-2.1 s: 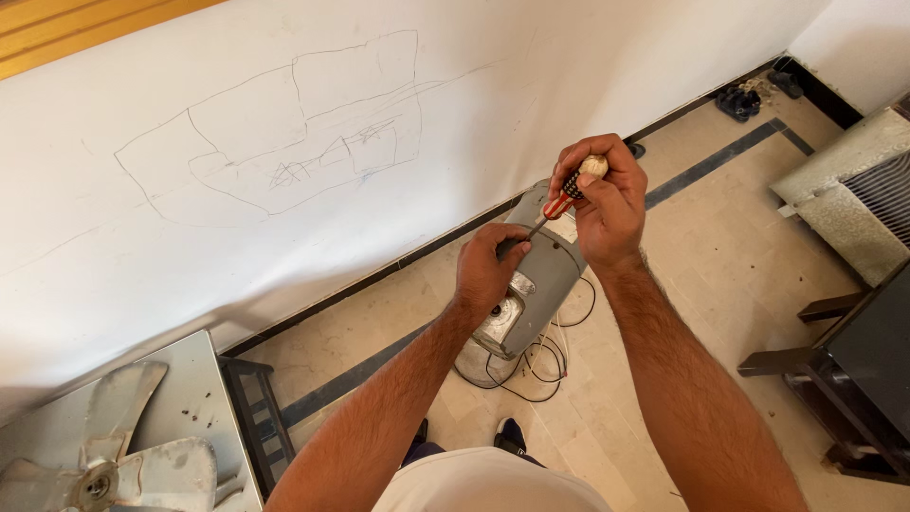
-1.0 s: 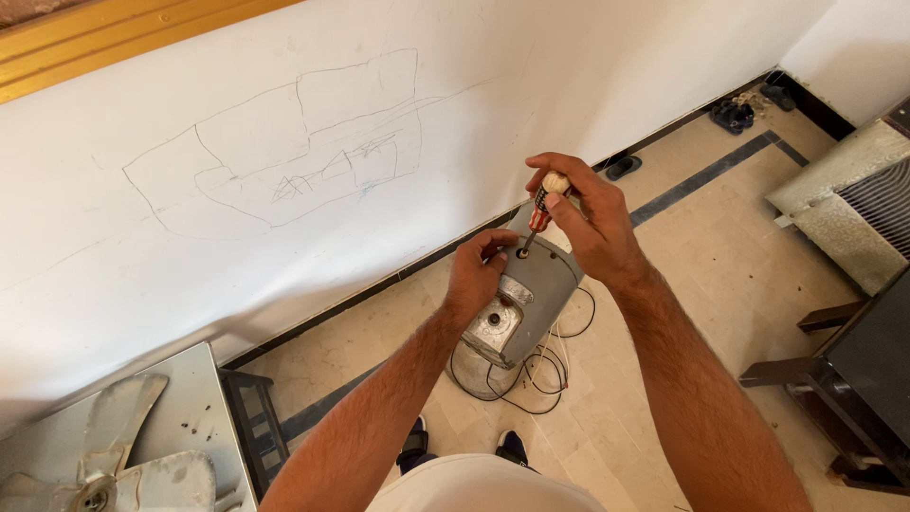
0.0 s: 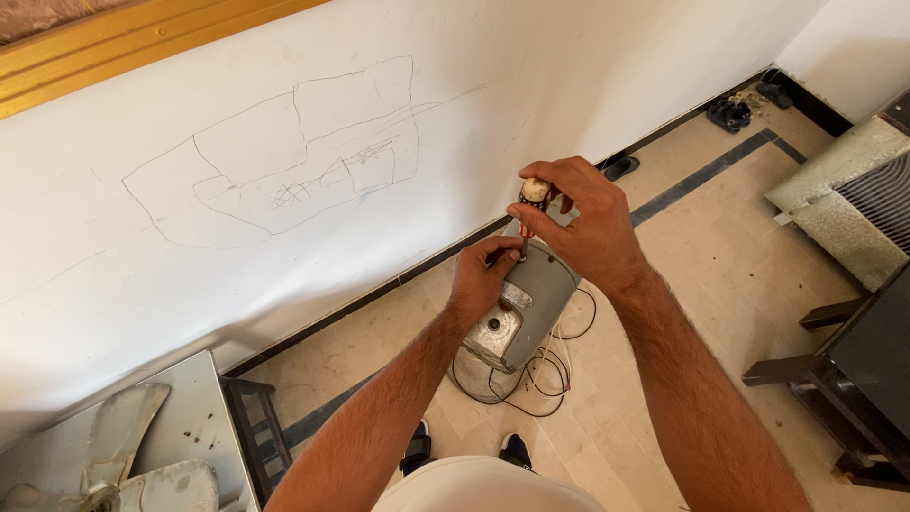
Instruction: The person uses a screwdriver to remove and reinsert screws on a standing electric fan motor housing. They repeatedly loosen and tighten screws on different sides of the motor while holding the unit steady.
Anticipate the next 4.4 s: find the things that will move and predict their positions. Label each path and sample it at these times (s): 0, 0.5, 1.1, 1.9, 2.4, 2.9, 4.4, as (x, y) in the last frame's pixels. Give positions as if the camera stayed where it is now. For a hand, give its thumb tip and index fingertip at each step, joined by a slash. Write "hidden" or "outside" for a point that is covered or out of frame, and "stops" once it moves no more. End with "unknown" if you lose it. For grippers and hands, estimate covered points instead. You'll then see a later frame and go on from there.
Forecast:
red and black screwdriver with cream cap: (530, 210) (534, 209) (534, 211) (540, 212) (546, 210) (541, 206) (542, 196)
left hand: (517, 253)/(524, 245) (512, 237)/(522, 231) (502, 237)/(514, 234) (511, 241)/(519, 236) (525, 250)/(527, 239) (526, 246)/(532, 237) (546, 217)/(535, 173)
right hand: (513, 210)/(525, 174) (532, 201)/(531, 164) (555, 192)/(534, 161) (531, 200)/(557, 174) (544, 193)/(544, 169) (526, 197)/(543, 162) (536, 196)/(550, 165)

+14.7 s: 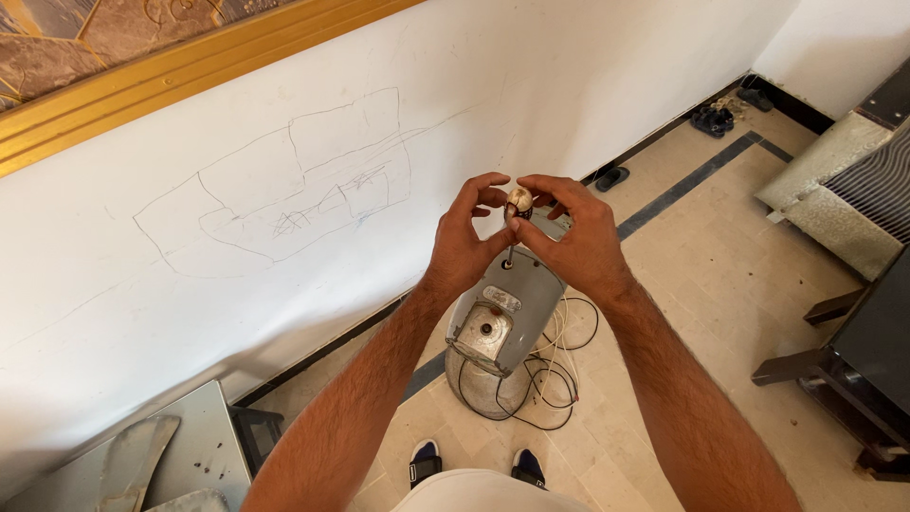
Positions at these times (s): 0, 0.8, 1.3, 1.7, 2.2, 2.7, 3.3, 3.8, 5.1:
red and black screwdriver with cream cap: (518, 213) (518, 212) (517, 213) (516, 213) (516, 212) (517, 219) (521, 217) (539, 211) (560, 220)
gray pedestal fan motor housing: (510, 299) (510, 299) (510, 299) (510, 299) (510, 299) (510, 299) (508, 294) (546, 278) (545, 275)
small silver screw: (508, 265) (507, 265) (506, 267) (506, 265) (505, 265) (506, 265) (498, 261) (525, 258) (522, 263)
left hand: (525, 229)/(506, 177) (524, 228)/(506, 177) (523, 232)/(507, 176) (522, 232)/(503, 176) (522, 229)/(502, 174) (524, 274)/(491, 215) (523, 296)/(470, 254) (563, 277)/(484, 277) (562, 267)/(478, 280)
right hand: (516, 222)/(522, 182) (515, 221)/(521, 182) (521, 218)/(520, 178) (521, 218)/(520, 179) (519, 216)/(515, 180) (519, 218)/(517, 179) (521, 214)/(520, 177) (542, 196)/(522, 167) (553, 226)/(542, 193)

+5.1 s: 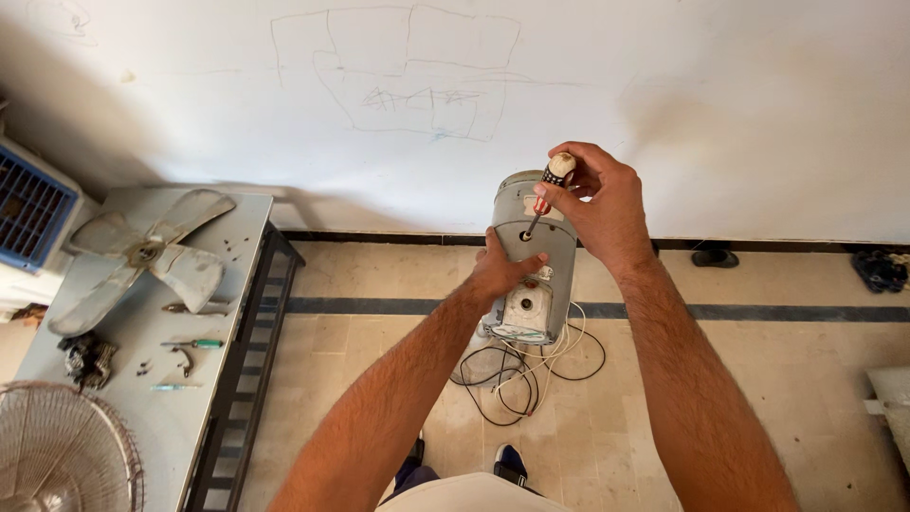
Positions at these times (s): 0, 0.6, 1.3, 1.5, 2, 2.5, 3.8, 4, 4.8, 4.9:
red and black screwdriver with cream cap: (549, 191) (559, 189) (546, 197) (544, 197) (552, 195) (546, 198) (585, 199) (537, 202) (270, 241) (254, 238)
left hand: (549, 259)/(486, 229) (552, 257)/(491, 233) (525, 248)/(520, 237) (526, 247)/(523, 238) (527, 247)/(519, 230) (527, 245)/(523, 236) (481, 246)/(471, 230) (451, 247)/(457, 243) (210, 212)/(219, 208) (196, 208)/(208, 209)
right hand: (538, 190)/(551, 158) (539, 175)/(565, 148) (542, 184)/(542, 147) (537, 183)/(544, 154) (546, 180)/(556, 152) (543, 188)/(549, 157) (600, 182)/(613, 164) (569, 186)/(575, 173) (256, 257)/(260, 234) (239, 253)/(249, 243)

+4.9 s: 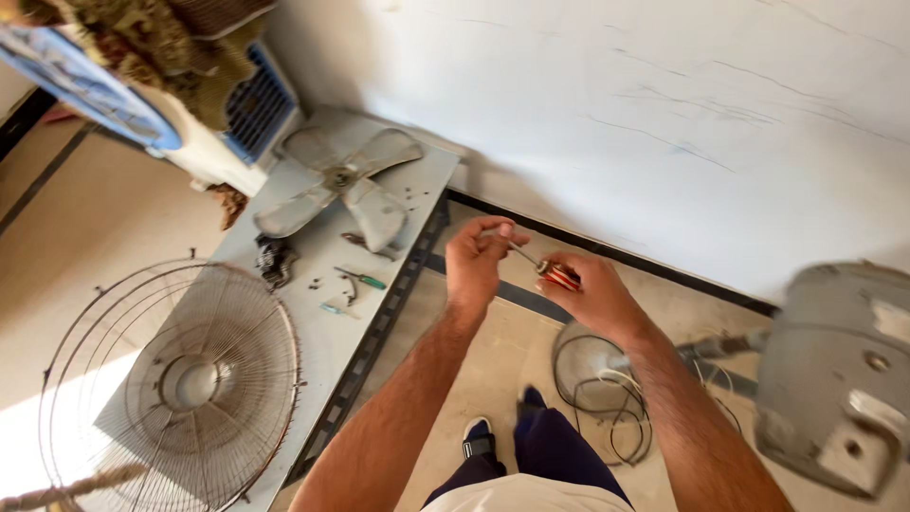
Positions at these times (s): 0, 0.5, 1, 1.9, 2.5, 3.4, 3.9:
red and black screwdriver with cream cap: (555, 273) (460, 191) (448, 191) (441, 191) (453, 151) (831, 347) outside
gray pedestal fan motor housing: (846, 381) (846, 381) (846, 381) (846, 381) (846, 381) (846, 381) (758, 334)
small dark screw: (427, 192) (427, 192) (427, 192) (431, 205) (424, 168) (712, 290) hidden
left hand: (506, 225)/(510, 225) (344, 182)/(351, 184) (351, 191)/(356, 193) (369, 198)/(374, 201) (407, 154)/(408, 150) (759, 305)/(750, 310) (847, 436)/(835, 352)
right hand: (538, 287)/(541, 273) (444, 197)/(452, 203) (435, 197)/(436, 193) (423, 197)/(426, 195) (422, 151)/(426, 147) (774, 328)/(771, 317) outside

